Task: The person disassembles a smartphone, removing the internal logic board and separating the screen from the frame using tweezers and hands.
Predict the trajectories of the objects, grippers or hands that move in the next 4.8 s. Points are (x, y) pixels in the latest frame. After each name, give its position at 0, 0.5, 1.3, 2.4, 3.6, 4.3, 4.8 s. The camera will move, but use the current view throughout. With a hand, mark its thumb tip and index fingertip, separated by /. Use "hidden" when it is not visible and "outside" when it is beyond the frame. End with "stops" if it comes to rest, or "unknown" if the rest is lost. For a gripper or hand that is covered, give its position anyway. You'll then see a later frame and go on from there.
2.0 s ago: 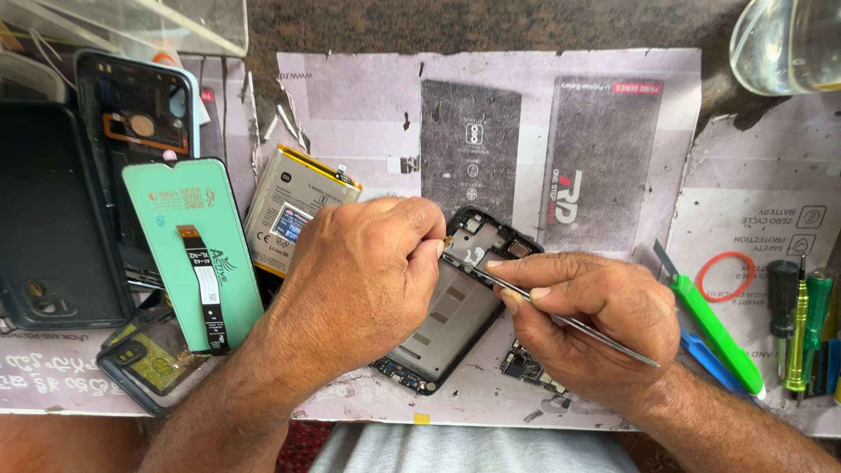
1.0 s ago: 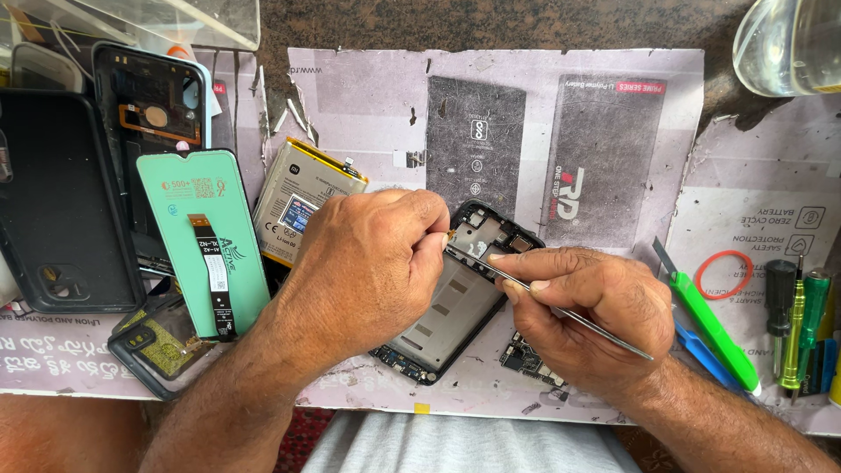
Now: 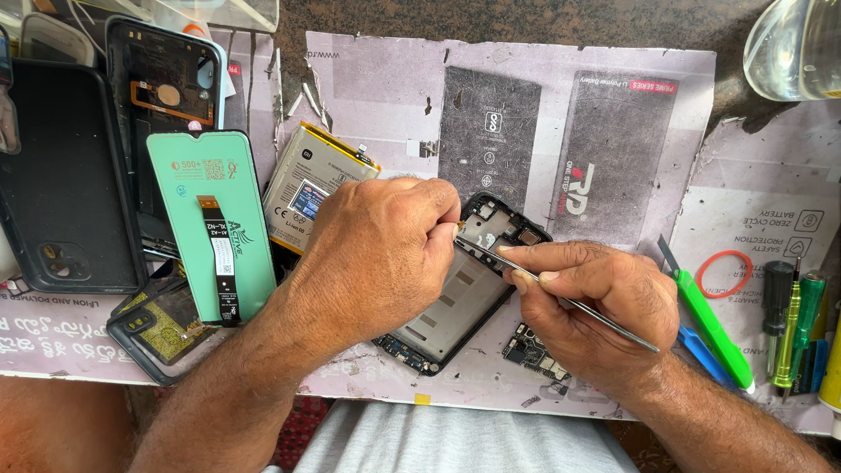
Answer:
right hand: (519, 270)/(562, 275) (518, 272)/(561, 277) (518, 266)/(558, 274) (530, 262)/(569, 267) (530, 264)/(569, 267) (535, 266)/(574, 268) (526, 264)/(571, 269)

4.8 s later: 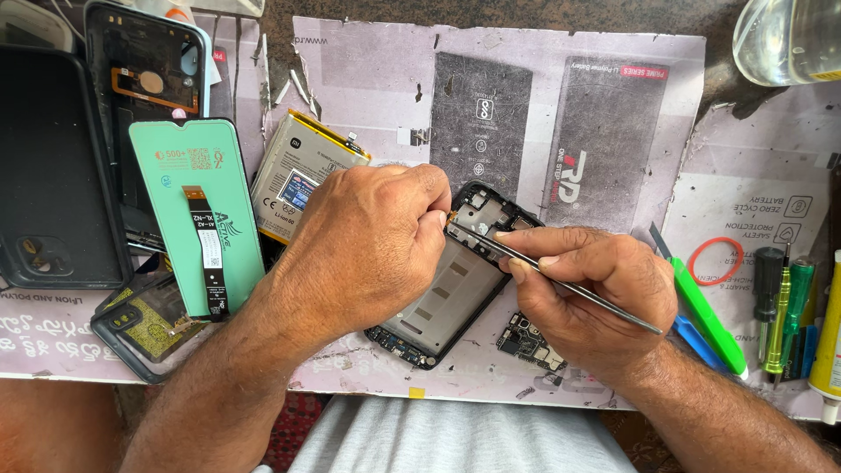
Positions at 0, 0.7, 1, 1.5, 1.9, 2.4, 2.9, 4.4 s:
metal tweezers: (555, 277) (554, 277) (553, 277) (559, 278) (610, 312) (765, 246) (835, 149) (835, 149)
black phone frame with silver interior: (455, 277) (453, 276) (453, 277) (456, 274) (462, 276) (457, 277) (460, 260) (451, 283)
phone logic board: (532, 344) (532, 344) (532, 344) (532, 344) (532, 344) (532, 344) (532, 344) (547, 252)
left hand: (435, 213)/(432, 218) (437, 213)/(432, 215) (436, 211)/(433, 215) (436, 211)/(434, 214) (438, 211)/(435, 213) (425, 234)/(432, 186) (425, 228)/(429, 184) (435, 254)/(460, 189)
right hand: (518, 257)/(563, 260) (513, 261)/(559, 261) (513, 260)/(555, 262) (515, 260)/(563, 258) (535, 286)/(581, 281) (741, 308)/(761, 344) (647, 336)/(668, 326) (557, 293)/(582, 246)

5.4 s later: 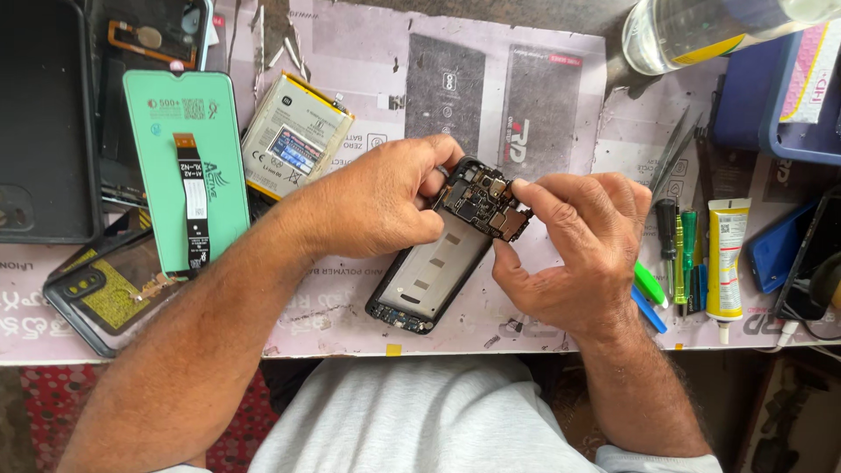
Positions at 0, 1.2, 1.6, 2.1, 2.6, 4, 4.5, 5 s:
black phone frame with silver interior: (438, 247) (439, 249) (443, 247) (448, 253) (445, 254) (449, 259) (452, 264) (451, 271)
phone logic board: (488, 201) (488, 203) (563, 215) (624, 191) (625, 200) (503, 204) (503, 208) (508, 211)
left hand: (429, 223)/(464, 185) (431, 226)/(472, 182) (431, 221)/(465, 183) (441, 221)/(478, 186) (444, 219)/(475, 187) (459, 238)/(500, 190) (457, 249)/(513, 212) (456, 254)/(514, 203)
right hand: (509, 239)/(518, 186) (508, 241)/(521, 191) (612, 256)/(560, 219) (687, 226)/(603, 200) (689, 233)/(605, 220) (516, 236)/(524, 190) (520, 239)/(529, 196) (521, 242)/(531, 195)

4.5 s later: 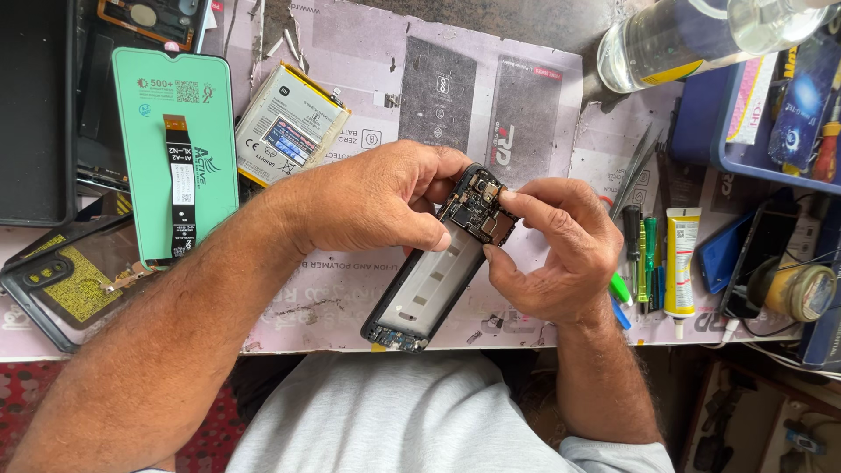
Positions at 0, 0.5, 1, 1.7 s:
phone logic board: (481, 208) (486, 210) (607, 208) (617, 208)
right hand: (496, 238)/(508, 195) (497, 241)/(511, 195) (660, 246)/(581, 218) (670, 237)/(587, 214)

